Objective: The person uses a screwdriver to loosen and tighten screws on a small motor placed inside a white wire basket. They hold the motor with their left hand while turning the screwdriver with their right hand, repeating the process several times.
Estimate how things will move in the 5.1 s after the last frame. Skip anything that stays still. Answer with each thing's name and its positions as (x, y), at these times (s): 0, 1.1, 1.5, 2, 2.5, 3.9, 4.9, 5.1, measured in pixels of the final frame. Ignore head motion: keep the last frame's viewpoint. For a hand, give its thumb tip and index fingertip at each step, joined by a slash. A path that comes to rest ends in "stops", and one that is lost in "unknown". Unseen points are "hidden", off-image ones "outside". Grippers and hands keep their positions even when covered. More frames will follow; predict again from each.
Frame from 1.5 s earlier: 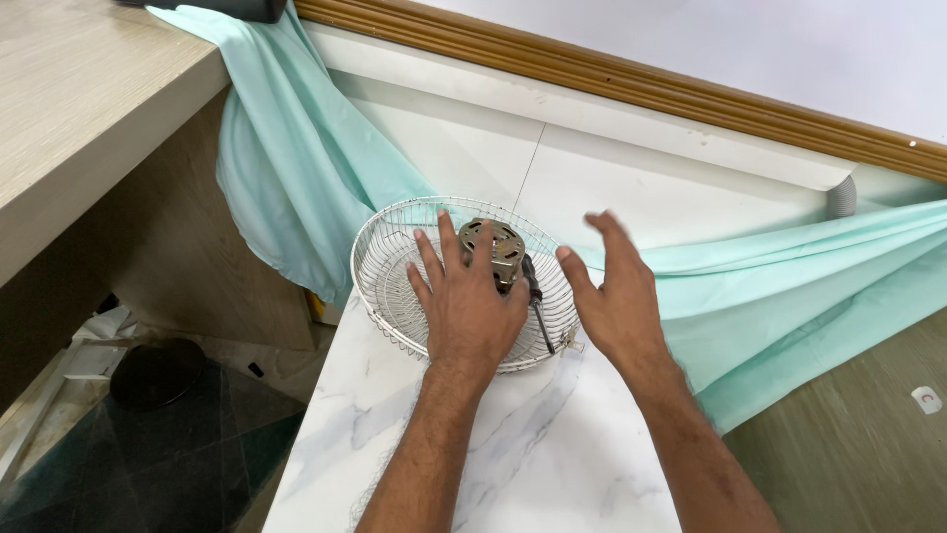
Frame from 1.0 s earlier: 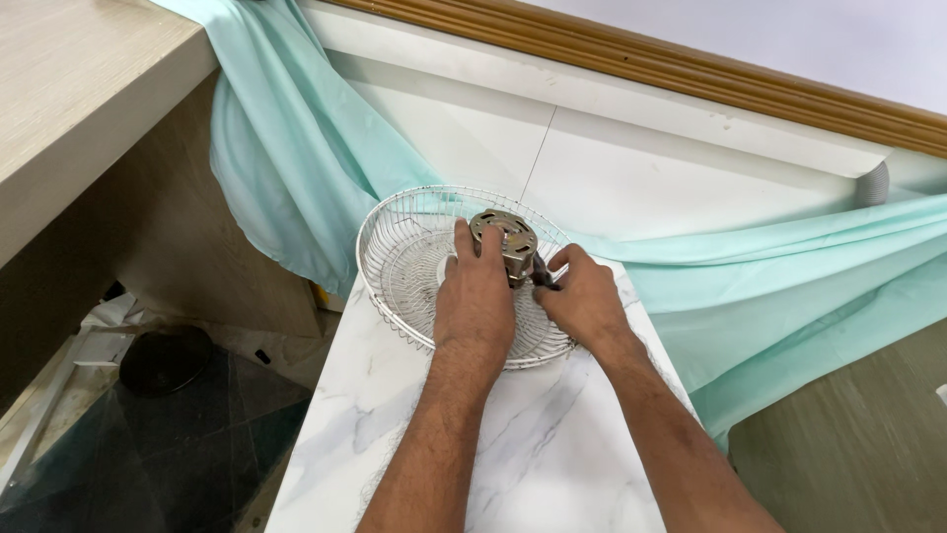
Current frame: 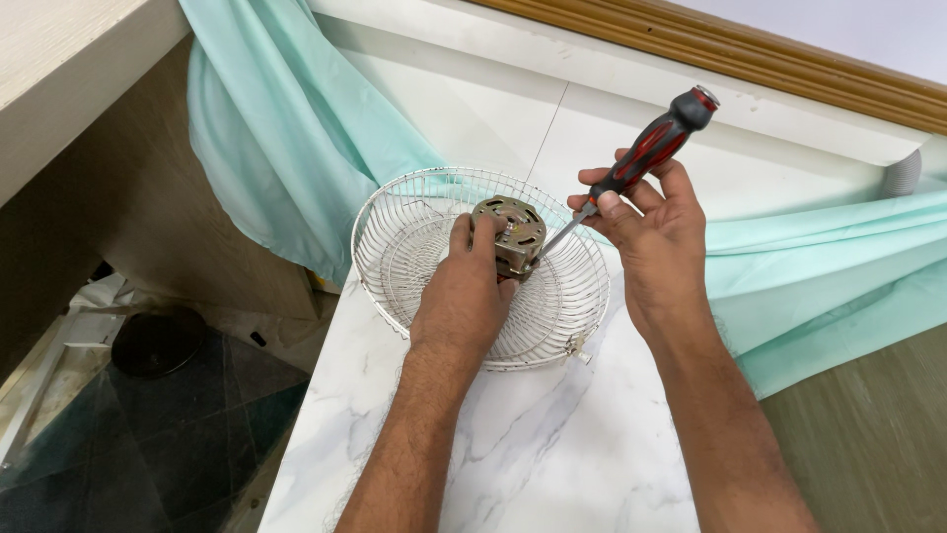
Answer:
red and black screwdriver: (621, 175) (603, 170) (591, 167) (602, 167) (595, 167) (656, 162) (590, 263) (592, 262)
left hand: (510, 291)/(491, 224) (512, 290)/(489, 221) (534, 276)/(503, 218) (531, 283)/(502, 217) (524, 285)/(498, 218) (516, 293)/(472, 190) (529, 291)/(470, 205) (533, 286)/(477, 218)
right hand: (602, 196)/(625, 152) (574, 197)/(585, 158) (557, 191)/(572, 161) (572, 186)/(593, 156) (574, 195)/(580, 154) (625, 161)/(633, 139) (543, 255)/(560, 247) (547, 253)/(563, 245)

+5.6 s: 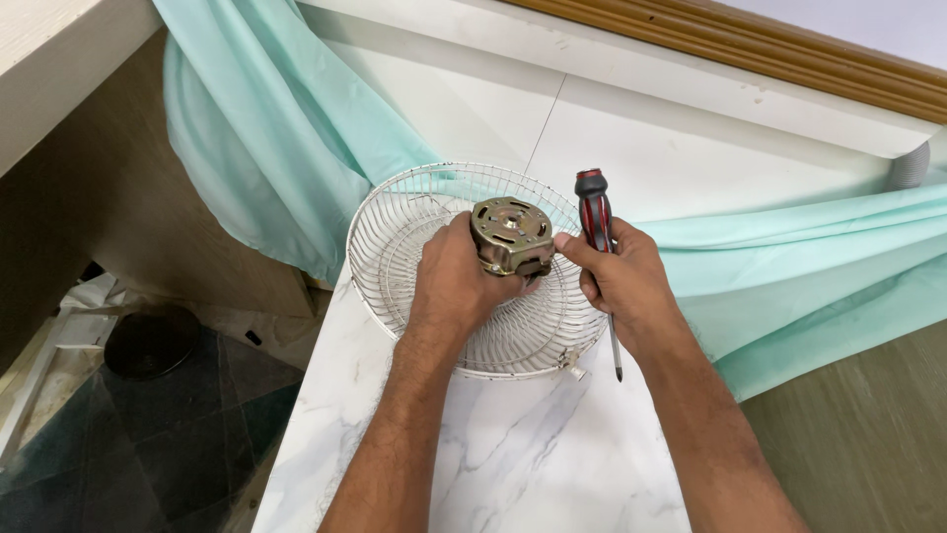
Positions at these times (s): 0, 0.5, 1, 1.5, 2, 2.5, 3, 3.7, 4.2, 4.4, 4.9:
red and black screwdriver: (602, 259) (595, 261) (593, 262) (589, 264) (581, 266) stops
left hand: (533, 288)/(487, 229) (495, 213)/(466, 241) (470, 213)/(474, 182) (474, 213)/(475, 184) stops
right hand: (557, 239)/(578, 246) (551, 245)/(568, 246) (539, 244)/(565, 251) (543, 237)/(567, 255) (540, 241)/(558, 254) (539, 236)/(550, 259) (537, 239)/(552, 253) (544, 236)/(550, 254) (537, 239)/(553, 257) (541, 234)/(550, 255) (537, 242)/(551, 255)

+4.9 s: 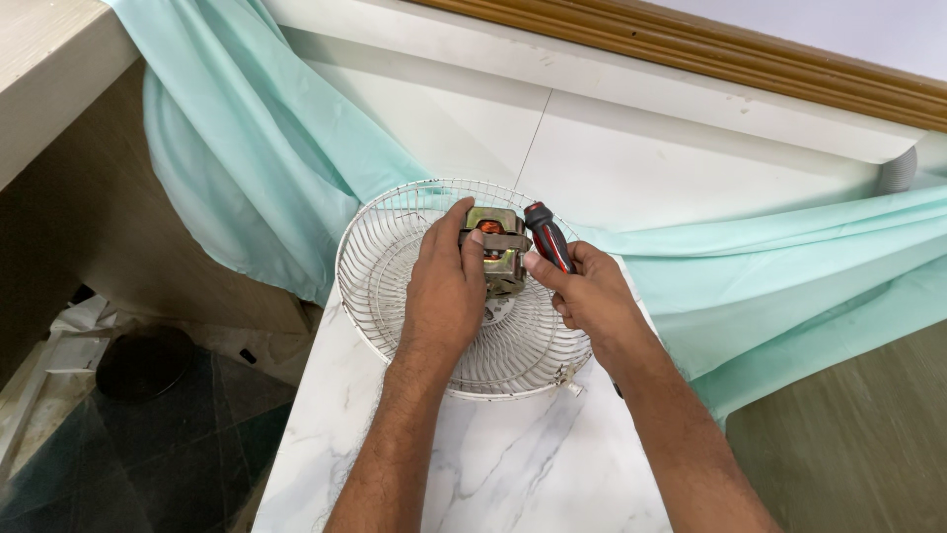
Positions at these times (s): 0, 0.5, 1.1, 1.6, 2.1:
left hand: (470, 232)/(464, 203) (472, 234)/(464, 202) (489, 239)/(461, 202) (494, 236)/(459, 200) (494, 246)/(457, 208)
right hand: (528, 258)/(544, 270) (533, 250)/(540, 271) (528, 245)/(540, 274) (548, 240)/(545, 255) (513, 240)/(530, 225)

